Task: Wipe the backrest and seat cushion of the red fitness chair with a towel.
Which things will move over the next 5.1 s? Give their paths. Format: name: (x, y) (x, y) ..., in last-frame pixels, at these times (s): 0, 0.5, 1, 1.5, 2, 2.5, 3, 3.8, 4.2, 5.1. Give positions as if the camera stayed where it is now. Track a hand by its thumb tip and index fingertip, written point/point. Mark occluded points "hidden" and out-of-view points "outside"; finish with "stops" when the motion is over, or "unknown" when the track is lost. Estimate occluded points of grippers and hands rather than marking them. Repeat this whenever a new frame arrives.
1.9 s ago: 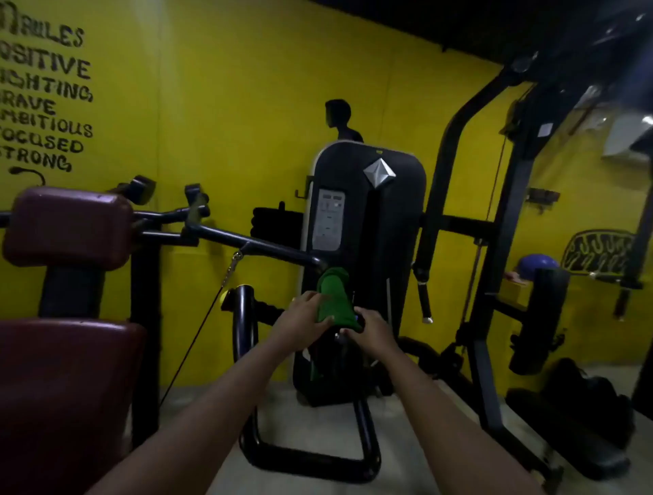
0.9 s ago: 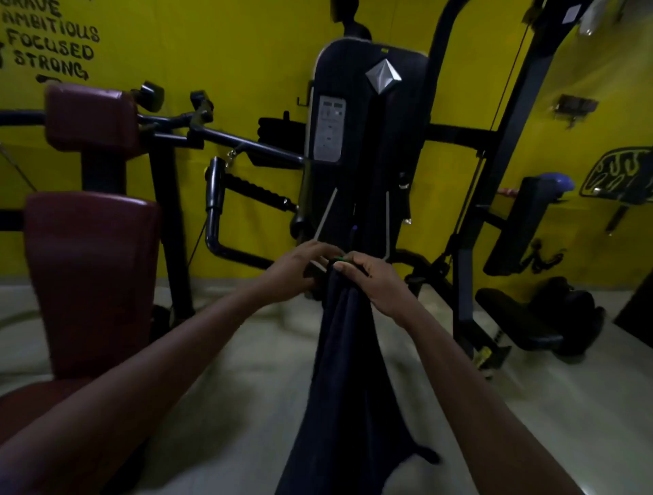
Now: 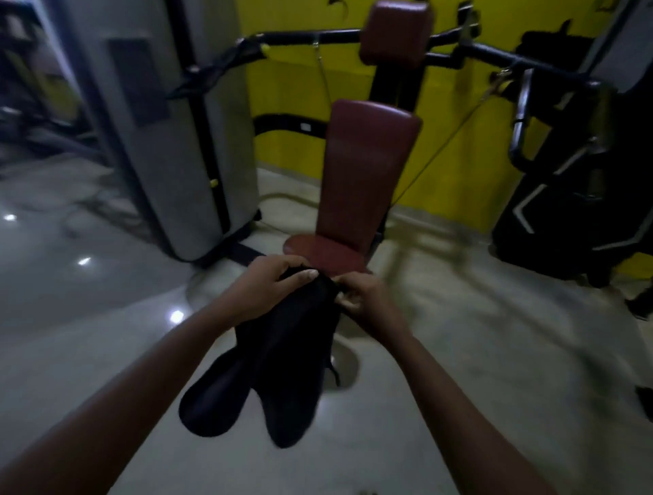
green and dark blue towel: (281, 352) (150, 326) (171, 260) (147, 214) (161, 203) (248, 214) (295, 191) (313, 191) (310, 174) (356, 117)
left hand: (313, 272)/(307, 286) (131, 297)/(128, 284) (141, 271)/(140, 230) (138, 215)/(103, 197) (173, 192)/(172, 176) (232, 205)/(250, 195) (280, 162)/(290, 181) (307, 178)/(309, 179) (313, 165)/(318, 168) (343, 98)/(353, 109)
right hand: (330, 302)/(320, 292) (190, 265)/(190, 278) (170, 219)/(174, 223) (146, 191)/(149, 190) (177, 187)/(175, 183) (259, 196)/(265, 196) (322, 170)/(313, 186) (336, 175)/(342, 189) (328, 160)/(333, 175) (344, 111)/(357, 99)

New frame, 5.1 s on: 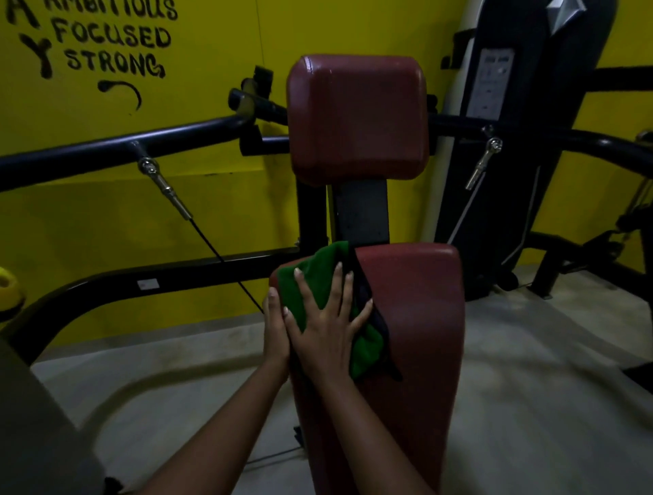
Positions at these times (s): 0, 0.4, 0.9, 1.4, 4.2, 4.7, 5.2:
green and dark blue towel: (332, 306) (380, 286) (427, 281) (375, 337) hidden hidden (390, 476)
left hand: (281, 282)/(293, 282) (290, 292)/(276, 284) (311, 306)/(279, 282) (312, 310)/(283, 287) unknown
right hand: (291, 305)/(308, 268) (345, 264)/(355, 239) (400, 252)/(415, 236) (353, 316)/(374, 297) unknown

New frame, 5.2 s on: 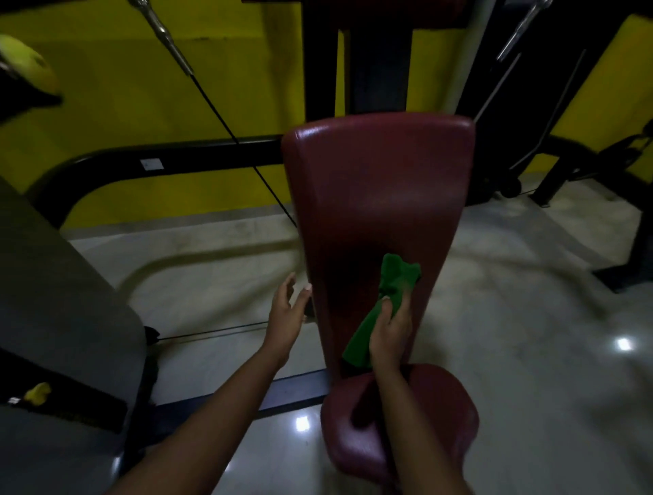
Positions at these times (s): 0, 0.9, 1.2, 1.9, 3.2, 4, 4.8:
green and dark blue towel: (383, 306) (395, 144) (396, 142) (466, 166) (421, 308) (420, 322) (353, 291)
left hand: (306, 284)/(293, 270) (341, 139)/(326, 133) (345, 139)/(327, 131) (413, 190)/(423, 152) (415, 265)/(442, 246) (406, 309)/(426, 289) (339, 247)/(366, 239)
right hand: (386, 299)/(404, 283) (371, 138)/(375, 113) (353, 132)/(361, 115) (471, 141)/(477, 139) (436, 293)/(427, 295) (431, 304)/(425, 306) (346, 249)/(334, 225)

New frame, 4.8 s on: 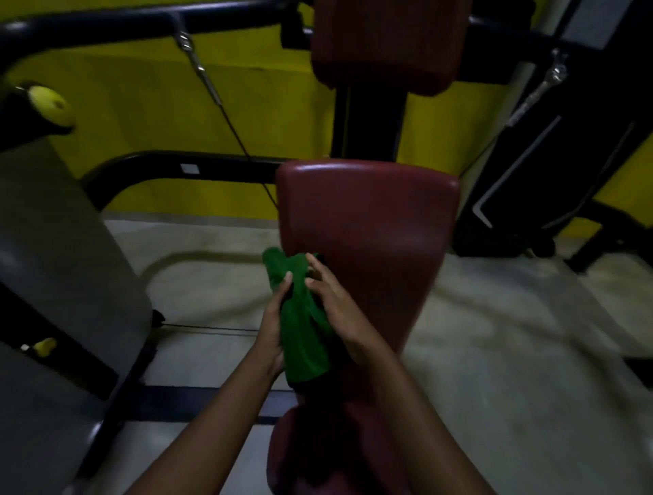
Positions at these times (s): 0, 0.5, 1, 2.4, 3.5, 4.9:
green and dark blue towel: (301, 318) (262, 232) (288, 241) (292, 339) (281, 364) (395, 239)
left hand: (297, 275)/(323, 273) (277, 195)/(276, 206) (292, 207)/(294, 219) (290, 318)/(300, 317) (271, 347)/(285, 349) (288, 212)/(271, 207)
right hand: (303, 279)/(303, 255) (311, 197)/(323, 166) (317, 200)/(326, 165) (325, 341)/(319, 321) (323, 366)/(316, 334) (359, 218)/(387, 207)

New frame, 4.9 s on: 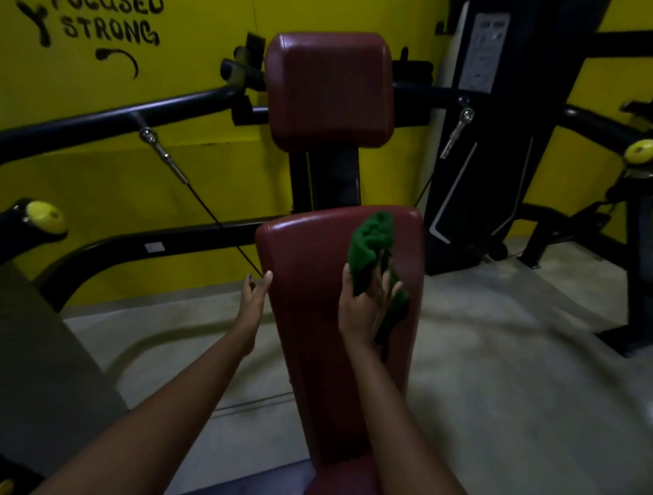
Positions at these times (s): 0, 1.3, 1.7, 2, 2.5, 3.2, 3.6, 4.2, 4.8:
green and dark blue towel: (377, 274) (377, 324) (376, 353) (375, 372) (374, 405) (357, 428) (369, 371) (352, 121) (337, 70)
left hand: (269, 271)/(249, 270) (290, 285)/(273, 274) unknown
right hand: (341, 262)/(362, 246) (386, 302)/(407, 317) unknown

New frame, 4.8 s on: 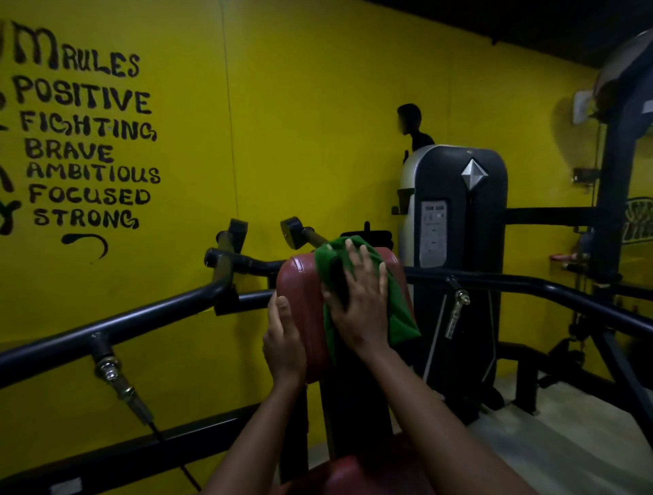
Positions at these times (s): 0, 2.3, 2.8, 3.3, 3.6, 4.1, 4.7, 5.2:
green and dark blue towel: (362, 296) hidden hidden (352, 303) (380, 336) (378, 473) hidden hidden

